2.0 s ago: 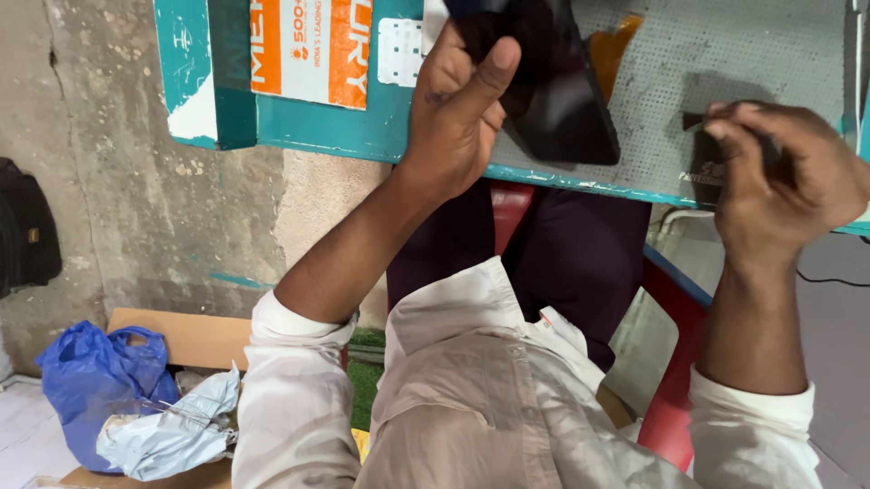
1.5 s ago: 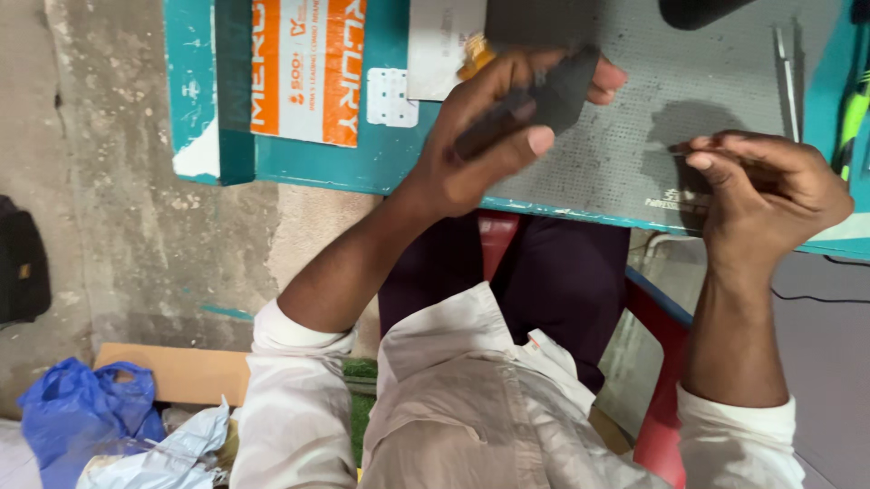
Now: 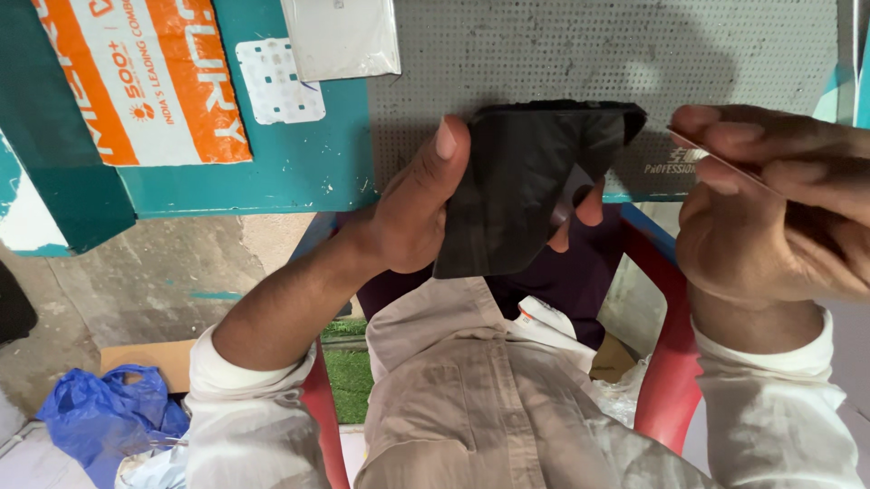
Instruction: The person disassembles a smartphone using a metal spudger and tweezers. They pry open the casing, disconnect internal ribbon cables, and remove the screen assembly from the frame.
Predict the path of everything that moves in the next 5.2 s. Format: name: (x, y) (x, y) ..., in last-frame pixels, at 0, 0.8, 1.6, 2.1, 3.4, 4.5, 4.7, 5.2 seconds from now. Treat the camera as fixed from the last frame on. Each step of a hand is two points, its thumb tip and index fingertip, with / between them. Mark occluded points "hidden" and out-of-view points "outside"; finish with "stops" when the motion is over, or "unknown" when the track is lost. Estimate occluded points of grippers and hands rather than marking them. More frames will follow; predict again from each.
black smartphone: (523, 183) (525, 183) (509, 190) (509, 190) (504, 181) (534, 176) (546, 180) (526, 188)
thin metal pry blade: (720, 159) (662, 184) (669, 186) (670, 185) (656, 157) (681, 158) (685, 159) (688, 170)
left hand: (435, 128)/(584, 153) (456, 136)/(565, 212) (456, 151)/(561, 210) (455, 156)/(559, 213) (436, 140)/(558, 204) (478, 176)/(547, 216) (498, 184)/(549, 225) (461, 144)/(555, 211)
right hand: (734, 146)/(755, 153) (639, 199)/(690, 226) (656, 187)/(694, 216) (659, 186)/(703, 206) (647, 176)/(675, 190) (681, 149)/(712, 148) (689, 150)/(718, 148) (689, 178)/(712, 165)

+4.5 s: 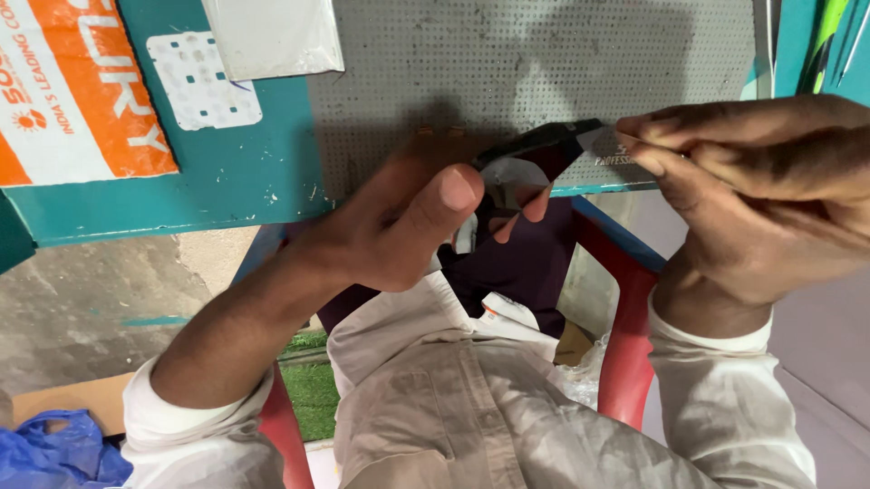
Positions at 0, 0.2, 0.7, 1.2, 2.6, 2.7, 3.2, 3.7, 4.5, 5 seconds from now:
black smartphone: (514, 177) (526, 179) (506, 189) (497, 190) (517, 190) (516, 189) (507, 183) (515, 193) (508, 194) (497, 191)
thin metal pry blade: (652, 145) (657, 147) (659, 157) (628, 183) (642, 157) (640, 155) (612, 170) (638, 152) (639, 150) (603, 175)
left hand: (459, 184)/(526, 214) (479, 190)/(527, 222) (438, 150)/(534, 208) (433, 151)/(535, 201) (471, 192)/(517, 228) (463, 194)/(518, 226) (454, 188)/(518, 221) (461, 196)/(517, 229) (459, 180)/(529, 226) (455, 171)/(530, 213)
right hand: (652, 137)/(683, 134) (660, 138)/(689, 134) (661, 165)/(684, 152) (607, 170)/(654, 198) (643, 161)/(682, 162) (647, 165)/(683, 165) (624, 161)/(647, 152) (638, 149)/(675, 146) (647, 162)/(700, 146) (579, 154)/(623, 218)

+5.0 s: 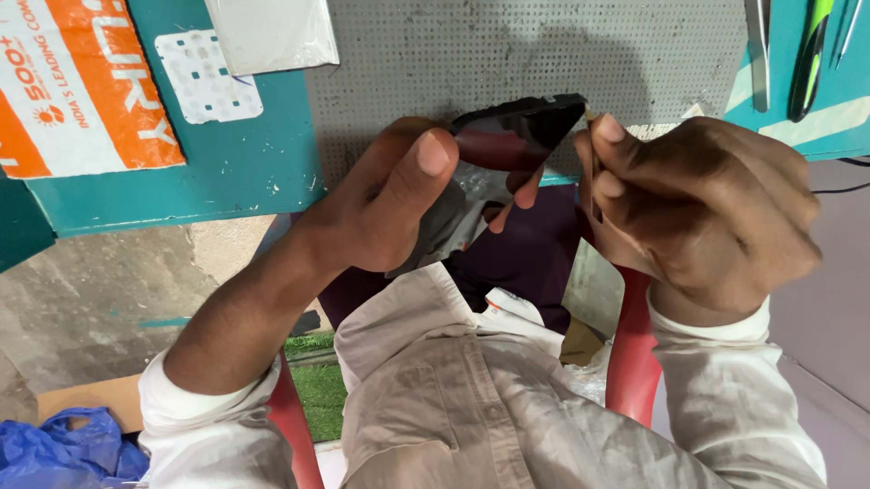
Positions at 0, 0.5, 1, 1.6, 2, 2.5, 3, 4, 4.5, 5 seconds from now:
black smartphone: (487, 170) (485, 171) (456, 156) (460, 161) (462, 147) (461, 123) (460, 128) (453, 123) (448, 138) (427, 152)
thin metal pry blade: (593, 155) (617, 151) (568, 48) (564, 26) stops
left hand: (441, 143)/(523, 195) (432, 154)/(526, 185) (348, 14)/(519, 87) (351, 47)/(521, 107) (358, 21)/(522, 116) (350, 17)/(519, 123) (351, 15)/(526, 84) (327, 14)/(529, 73) (309, 3)/(533, 41) (280, 71)/(503, 43)
right hand: (568, 135)/(613, 196) (606, 146)/(630, 124) (537, 100)/(602, 31) outside outside outside outside outside outside outside

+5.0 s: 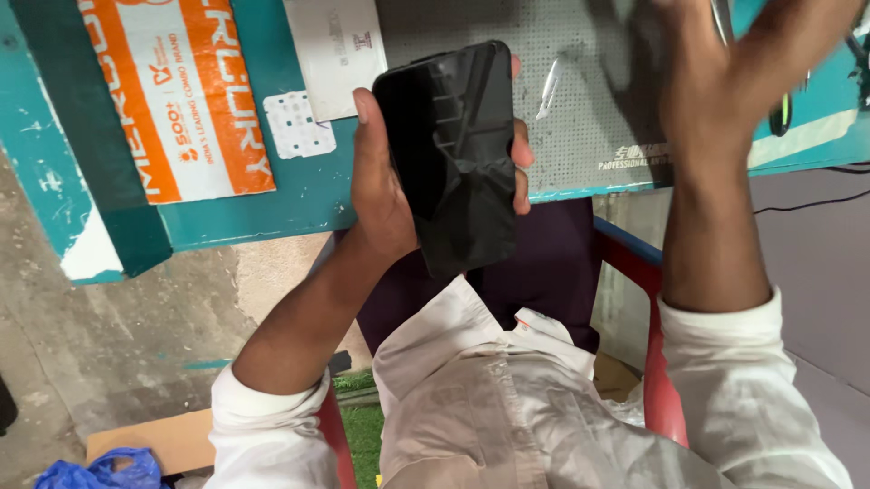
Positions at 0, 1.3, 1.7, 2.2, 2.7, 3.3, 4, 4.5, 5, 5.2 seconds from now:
black smartphone: (451, 156) (466, 160) (475, 157) (489, 148) (492, 149) (488, 150) stops
thin metal pry blade: (549, 88) (565, 152) (588, 119) (624, 69) (588, 95) (585, 92) (590, 96) (586, 95) (575, 102) (574, 116)
left hand: (353, 97)/(505, 80) (373, 102)/(516, 120) (387, 97)/(527, 93) (415, 100)/(538, 108) (418, 103)/(526, 136) (416, 105)/(520, 153) (410, 100)/(524, 139) (407, 96)/(526, 138) (416, 101)/(521, 157) (429, 111)/(517, 168)
right hand: (649, 31)/outside (573, 152)/(581, 155) (700, 94)/(714, 78) (651, 60)/(688, 48) (602, 105)/(619, 103) (585, 105)/(621, 103) (587, 103)/(626, 102) (590, 108)/(631, 103) (571, 105)/(602, 123) (573, 113)/(601, 138)

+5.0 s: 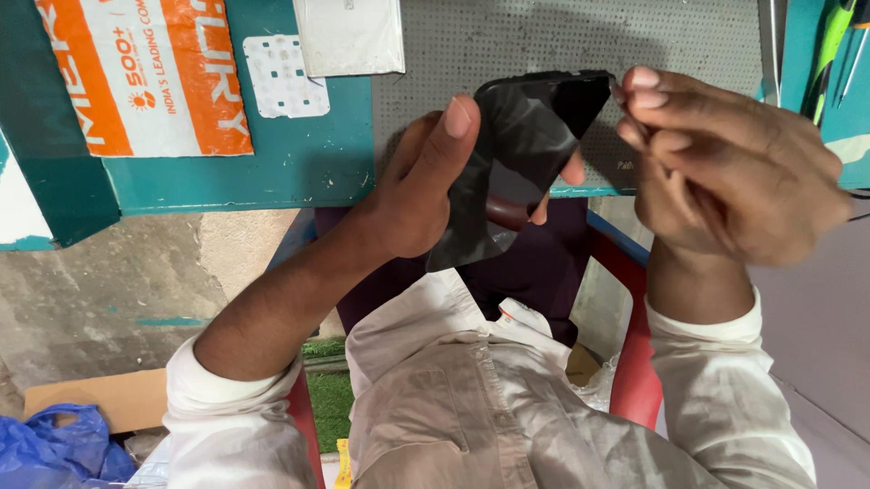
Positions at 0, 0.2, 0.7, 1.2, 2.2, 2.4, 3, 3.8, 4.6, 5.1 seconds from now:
black smartphone: (517, 163) (516, 164) (522, 174) (523, 172) (504, 168) (502, 164) (506, 157) (502, 136) (505, 134) (497, 134)
thin metal pry blade: (625, 109) (618, 122) (641, 123) (634, 122) (615, 102) (621, 107) (612, 117) (599, 132) (591, 117) (591, 109)
left hand: (451, 101)/(556, 168) (465, 115)/(548, 179) (488, 133)/(550, 201) (479, 121)/(559, 177) (445, 62)/(553, 163) (441, 64)/(552, 161) (414, 91)/(548, 142) (417, 122)/(487, 94) (420, 108)/(500, 92) (413, 118)/(504, 132)
right hand: (624, 114)/(659, 140) (622, 121)/(649, 154) (662, 106)/(687, 118) (651, 121)/(676, 128) (621, 118)/(660, 126) (629, 124)/(653, 135) (674, 121)/(701, 119) (608, 147)/(629, 170) (598, 139)/(619, 155) (600, 131)/(617, 158)

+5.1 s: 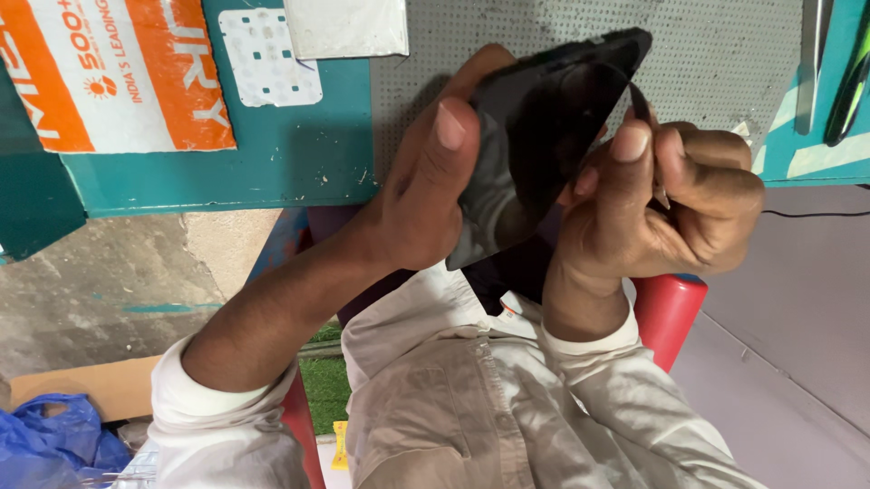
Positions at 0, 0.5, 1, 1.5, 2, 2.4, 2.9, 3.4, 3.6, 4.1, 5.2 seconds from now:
black smartphone: (538, 139) (537, 145) (535, 139) (509, 125) (533, 128) (549, 125) (549, 120) (547, 108) (540, 113) (548, 135) (533, 142)
thin metal pry blade: (642, 109) (648, 103) (648, 128) (725, 110) (654, 89) (660, 77) (657, 71) (660, 55) (653, 59) (669, 71) (644, 127)
left hand: (446, 121)/(539, 131) (443, 116)/(538, 116) (415, 129)/(550, 120) (428, 142)/(457, 44) (434, 123)/(539, 113) (458, 128)/(552, 114) (462, 121)/(556, 101) (439, 74)/(570, 94) (432, 68)/(577, 111) (455, 81)/(580, 117) (425, 75)/(571, 115)
right hand: (650, 135)/(666, 166) (645, 123)/(660, 165) (625, 120)/(660, 142) (703, 129)/(733, 90) (673, 117)/(711, 86) (682, 124)/(693, 107) (669, 103)/(692, 92) (677, 75)/(693, 77) (669, 74)/(694, 74) (708, 88)/(707, 97) (688, 139)/(679, 147)

